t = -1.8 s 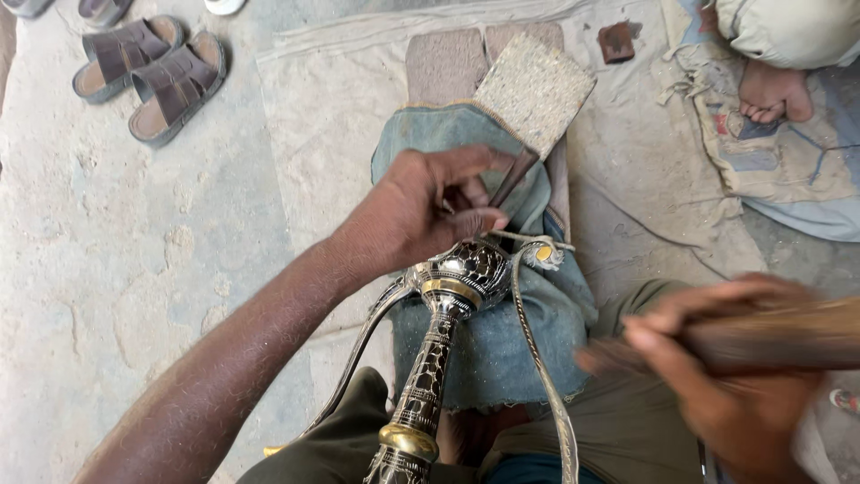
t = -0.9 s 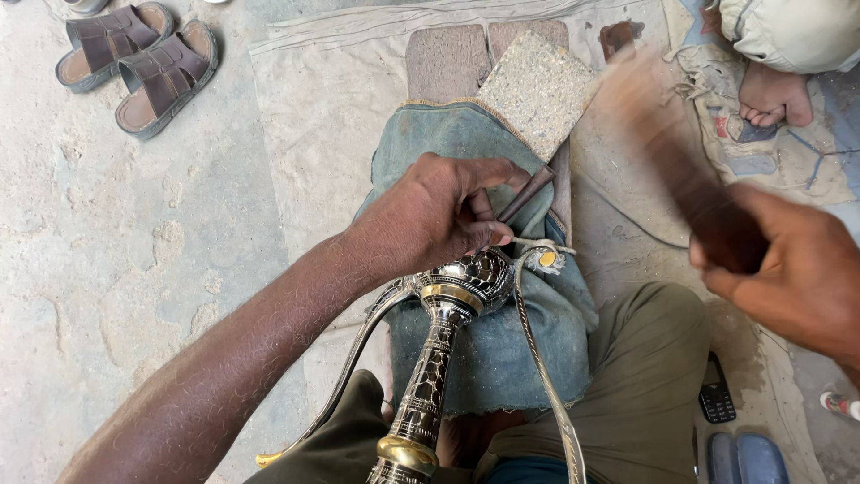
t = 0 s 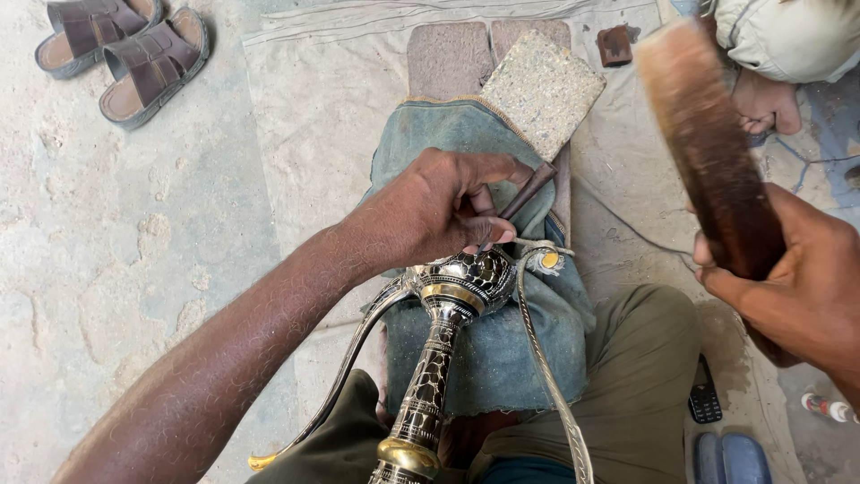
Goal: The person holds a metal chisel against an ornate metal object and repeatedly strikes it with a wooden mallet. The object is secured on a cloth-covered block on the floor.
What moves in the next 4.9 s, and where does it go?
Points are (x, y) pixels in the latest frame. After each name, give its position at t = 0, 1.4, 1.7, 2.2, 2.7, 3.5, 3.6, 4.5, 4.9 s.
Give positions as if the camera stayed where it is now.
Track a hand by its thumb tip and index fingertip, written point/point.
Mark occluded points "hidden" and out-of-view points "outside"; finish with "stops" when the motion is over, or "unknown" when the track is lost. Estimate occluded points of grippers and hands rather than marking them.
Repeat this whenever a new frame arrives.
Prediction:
metal chisel: (519, 200) (498, 178) (493, 187) stops
wooden mallet stick: (719, 181) (795, 126) (745, 96) (688, 129) (731, 127) (690, 127) (744, 120) (685, 155) (688, 128)
left hand: (512, 237)/(533, 179) (499, 214)/(494, 180) (497, 222)/(502, 166) (496, 225)/(501, 169) (494, 221)/(500, 162) (492, 223)/(502, 169) (492, 224)/(501, 171) (493, 221)/(499, 160) (491, 223)/(499, 157)
right hand: (702, 261)/(702, 213) (730, 234)/(745, 160) (723, 208)/(726, 147) (730, 232)/(709, 185) (724, 222)/(715, 172) (732, 232)/(726, 188) (730, 225)/(725, 173) (746, 247)/(711, 184) (721, 234)/(708, 172)

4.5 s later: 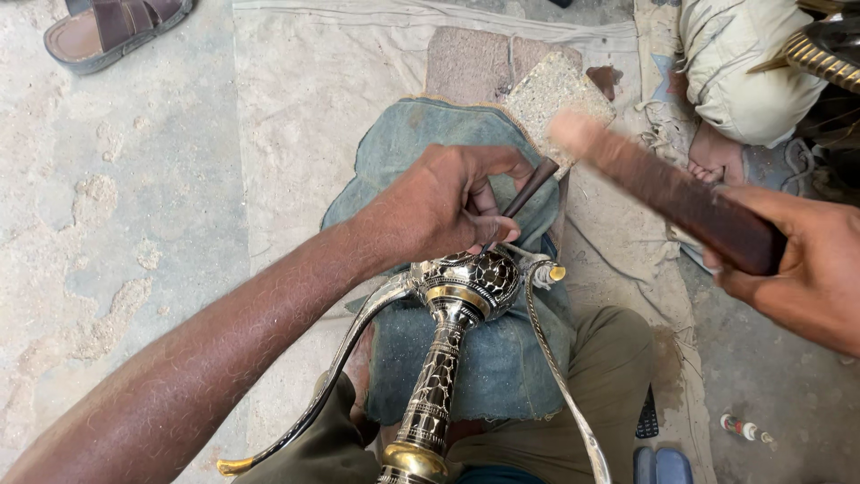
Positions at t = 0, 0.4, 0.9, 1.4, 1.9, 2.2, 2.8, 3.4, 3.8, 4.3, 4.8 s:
metal chisel: (521, 198) (517, 198) (521, 201) (521, 166) (551, 237) (559, 249) (557, 247) (551, 249) (555, 248) (556, 252) (548, 253)
wooden mallet stick: (675, 195) (683, 172) (668, 199) (745, 373) (681, 278) (663, 306) (589, 299) (593, 290) (584, 298) (580, 295) (603, 288)
left hand: (516, 232)/(526, 173) (512, 233)/(524, 170) (516, 234)/(529, 175) (513, 214)/(521, 155) (525, 268)/(549, 228) (539, 273)/(570, 231) (544, 269)/(560, 241) (533, 276)/(557, 241) (537, 278)/(559, 240) (544, 278)/(566, 240) (527, 273)/(554, 243)
right hand: (716, 282)/(694, 224) (699, 268)/(694, 213) (704, 270)/(702, 220) (647, 358)/(708, 324) (620, 354)/(641, 314) (599, 371)/(616, 334) (588, 359)/(603, 333) (577, 355)/(591, 332) (580, 357)/(597, 336) (572, 363)/(587, 348) (579, 358)/(595, 343)

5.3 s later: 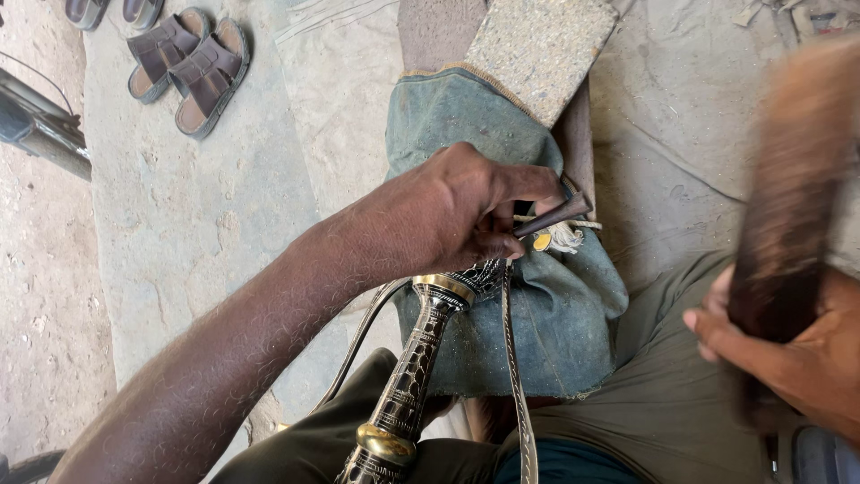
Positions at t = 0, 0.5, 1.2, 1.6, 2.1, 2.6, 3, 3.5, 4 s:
metal chisel: (550, 219) (549, 220) (547, 215) (545, 216) (540, 209) (548, 229) (549, 224) (546, 236) (539, 239)
wooden mallet stick: (790, 229) (689, 250) (793, 223) (713, 237) (802, 258) (718, 250) (803, 251) (777, 233) (806, 314)
left hand: (522, 253)/(552, 211) (527, 253)/(565, 200) (522, 254)/(563, 195) (529, 250)/(572, 192) (525, 243)/(547, 192) (532, 264)/(578, 208) (521, 260)/(566, 208) (527, 267)/(568, 220) (527, 272)/(561, 215)
right hand: (678, 319)/(705, 309) (684, 333)/(709, 309) (686, 319)/(707, 298) (702, 326)/(725, 312) (731, 319)/(752, 285) (714, 328)/(728, 283) (698, 304)/(719, 255) (705, 323)/(726, 271) (720, 315)/(770, 269)

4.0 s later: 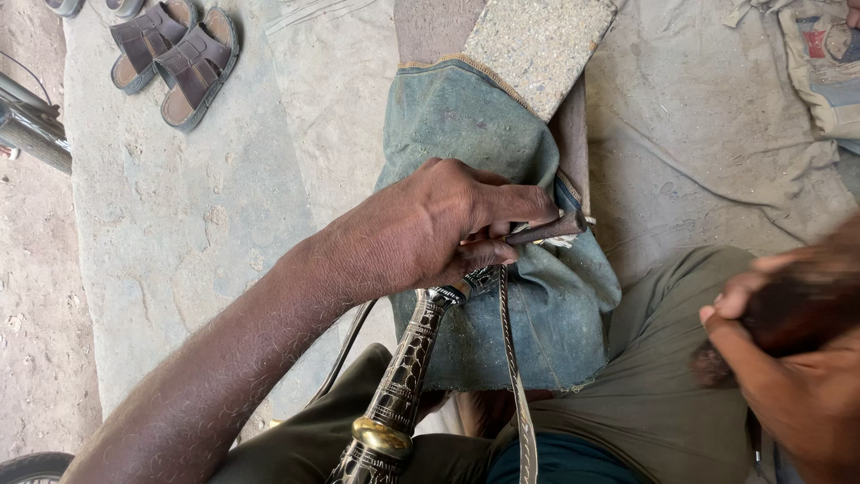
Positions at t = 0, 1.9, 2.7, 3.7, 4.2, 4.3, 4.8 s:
metal chisel: (542, 231) (288, 357) (432, 202) stops
wooden mallet stick: (793, 307) hidden (755, 322) (612, 158) (502, 160) (488, 136) (728, 116)
left hand: (529, 264)/(564, 207) (294, 376)/(310, 375) (435, 248)/(451, 197) (449, 243)/(429, 179) stops

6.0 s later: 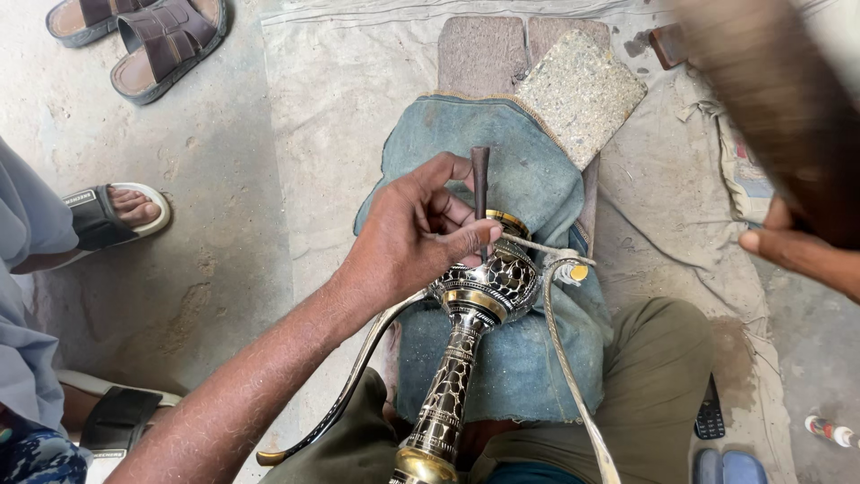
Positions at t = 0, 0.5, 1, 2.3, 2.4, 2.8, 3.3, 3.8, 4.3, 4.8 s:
metal chisel: (480, 199) (487, 195) (488, 195) (483, 196) (490, 196) (494, 200) (495, 202) (502, 207) (462, 198) (461, 197)
wooden mallet stick: (779, 101) (655, 83) (692, 90) (626, 119) (754, 105) (590, 132) (617, 94) (578, 145) (741, 73) (661, 52)
left hand: (497, 231)/(492, 181) (499, 236)/(492, 177) (500, 241)/(490, 186) (496, 235)/(491, 181) (496, 237)/(492, 181) (498, 241)/(499, 184) (497, 246)/(508, 181) (497, 250)/(512, 190) (486, 230)/(460, 218) (484, 233)/(457, 222)
right hand: (736, 238)/(755, 188) (698, 187)/(676, 104) (699, 191)/(672, 120) (711, 182)/(669, 119) (701, 179)/(690, 111) (670, 198)/(634, 111) (654, 201)/(629, 115) (637, 218)/(602, 127) (693, 166)/(707, 72) (680, 136)/(674, 89)

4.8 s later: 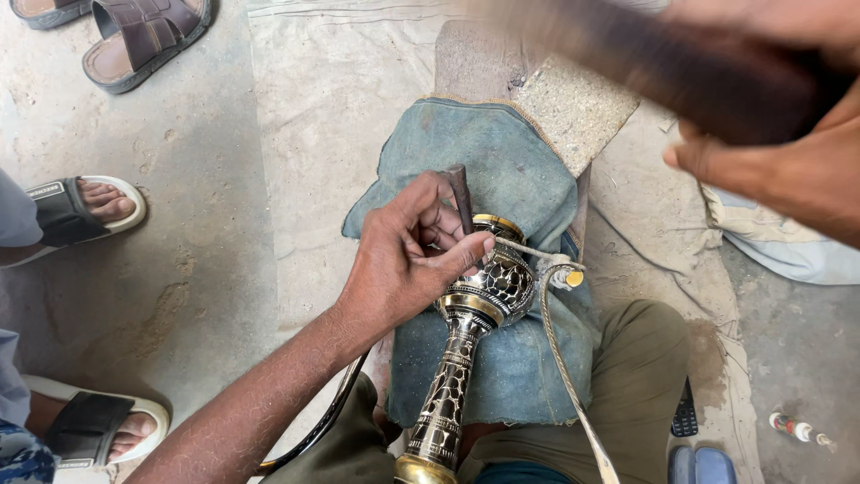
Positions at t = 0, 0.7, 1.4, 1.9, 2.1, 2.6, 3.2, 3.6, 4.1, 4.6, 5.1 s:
metal chisel: (464, 206) (460, 208) (554, 203) (569, 223) (578, 232) (588, 248) (586, 251) (587, 248) (584, 247) (583, 248) (576, 251)
wooden mallet stick: (665, 67) (629, 130) (657, 316) (647, 312) (634, 311) (661, 280) (644, 282) (609, 279) (630, 274) (677, 284) (638, 273)
left hand: (486, 241)/(459, 230) (482, 236)/(457, 228) (543, 251)/(555, 200) (554, 263)/(570, 218) (561, 272)/(581, 228) (565, 278)/(600, 237) (562, 278)/(603, 241) (564, 277)/(603, 238) (557, 276)/(594, 233) (559, 279)/(599, 231) (548, 281)/(592, 235)
right hand: (680, 151)/(677, 104) (731, 181)/(698, 113) (623, 369)/(632, 323) (604, 370)/(614, 338) (600, 368)/(610, 336) (618, 339)/(628, 314) (612, 339)/(620, 311) (610, 346)/(613, 314) (611, 340)/(617, 309) (606, 335)/(621, 298) (604, 339)/(612, 306)

